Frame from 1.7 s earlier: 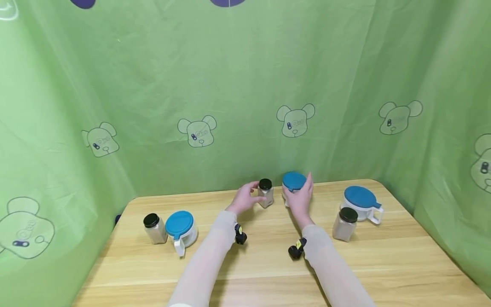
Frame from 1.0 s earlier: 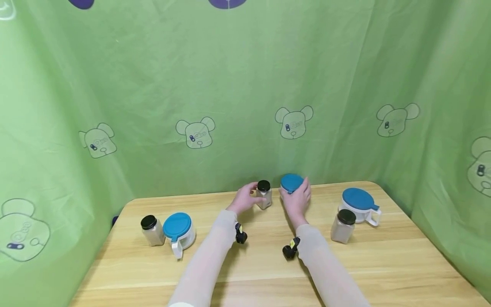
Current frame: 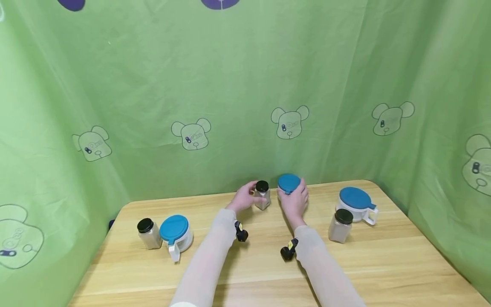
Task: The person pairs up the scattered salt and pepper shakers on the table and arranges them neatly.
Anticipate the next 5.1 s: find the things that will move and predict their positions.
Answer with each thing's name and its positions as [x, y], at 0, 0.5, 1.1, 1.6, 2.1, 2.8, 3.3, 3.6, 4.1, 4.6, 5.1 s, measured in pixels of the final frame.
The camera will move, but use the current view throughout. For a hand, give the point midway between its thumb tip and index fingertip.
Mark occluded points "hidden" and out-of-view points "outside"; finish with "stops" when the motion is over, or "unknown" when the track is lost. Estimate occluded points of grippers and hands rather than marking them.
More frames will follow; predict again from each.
black-capped glass shaker: [262, 195] [262, 196] [262, 196] [262, 196] [259, 195] [254, 199] [253, 201] [251, 202] [247, 204] [243, 207] [240, 211]
white pot with blue lid: [289, 189] [289, 189] [289, 189] [289, 189] [288, 190] [288, 192] [285, 196] [284, 197] [282, 199] [277, 203] [272, 206]
left hand: [275, 189] [276, 190] [275, 191] [274, 190] [272, 190] [267, 194] [266, 196] [264, 197] [262, 199] [258, 201] [254, 205]

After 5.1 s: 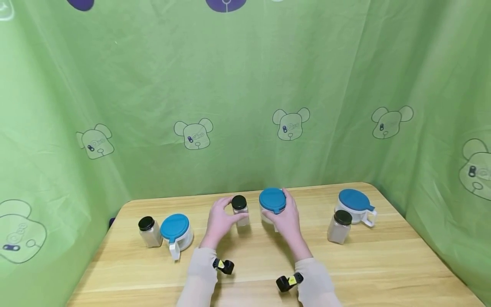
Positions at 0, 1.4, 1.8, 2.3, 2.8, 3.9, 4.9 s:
black-capped glass shaker: [240, 211] [230, 216] [231, 218] [231, 219] [228, 220] [226, 224] [226, 225]
white pot with blue lid: [272, 206] [259, 212] [257, 214] [257, 215] [254, 218] [251, 222] [249, 224]
left hand: [254, 204] [245, 211] [246, 212] [245, 213] [242, 214] [241, 217] [241, 218]
right hand: [285, 198] [273, 205] [270, 207] [270, 208] [267, 210] [264, 214] [261, 217]

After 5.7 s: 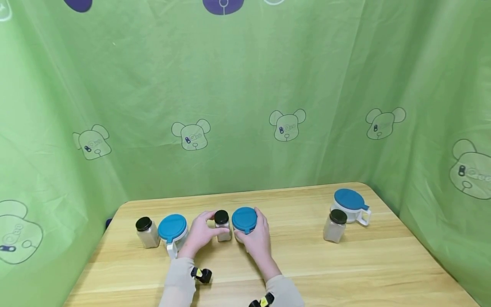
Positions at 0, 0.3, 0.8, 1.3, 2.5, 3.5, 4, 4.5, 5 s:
left hand: [237, 218] [237, 218] [237, 219] [238, 220] [238, 213] [238, 208] [243, 210] [254, 215] [265, 221]
right hand: [257, 218] [257, 218] [258, 218] [257, 218] [259, 208] [269, 199] [277, 206] [286, 210] [295, 210]

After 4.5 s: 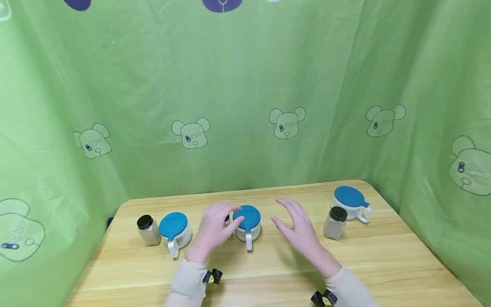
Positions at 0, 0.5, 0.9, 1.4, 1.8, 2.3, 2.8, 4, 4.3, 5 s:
left hand: [254, 212] [265, 218] [269, 221] [278, 226] [288, 226] [303, 221] [317, 218] [334, 213] [337, 214] [345, 217]
right hand: [286, 208] [295, 208] [304, 204] [324, 196] [339, 190] [352, 187] [363, 185] [372, 194] [373, 197] [366, 197]

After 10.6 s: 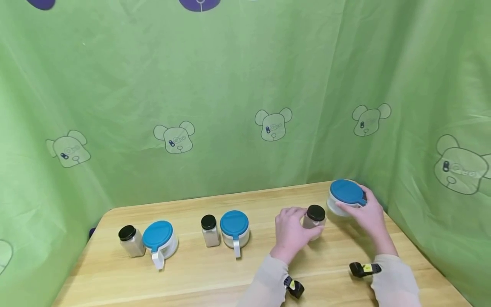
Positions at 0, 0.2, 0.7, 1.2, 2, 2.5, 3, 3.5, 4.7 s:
black-capped glass shaker: [314, 222] [312, 222] [309, 221] [307, 223] [302, 222] [304, 223] [303, 224] [301, 225] [297, 226]
white pot with blue lid: [345, 199] [345, 196] [344, 195] [346, 198] [342, 205] [340, 210] [335, 214] [332, 217] [324, 221]
left hand: [327, 217] [326, 217] [323, 217] [321, 218] [315, 217] [317, 219] [316, 220] [315, 221] [310, 221]
right hand: [359, 192] [359, 190] [359, 189] [361, 192] [357, 201] [354, 206] [350, 210] [346, 213] [339, 216]

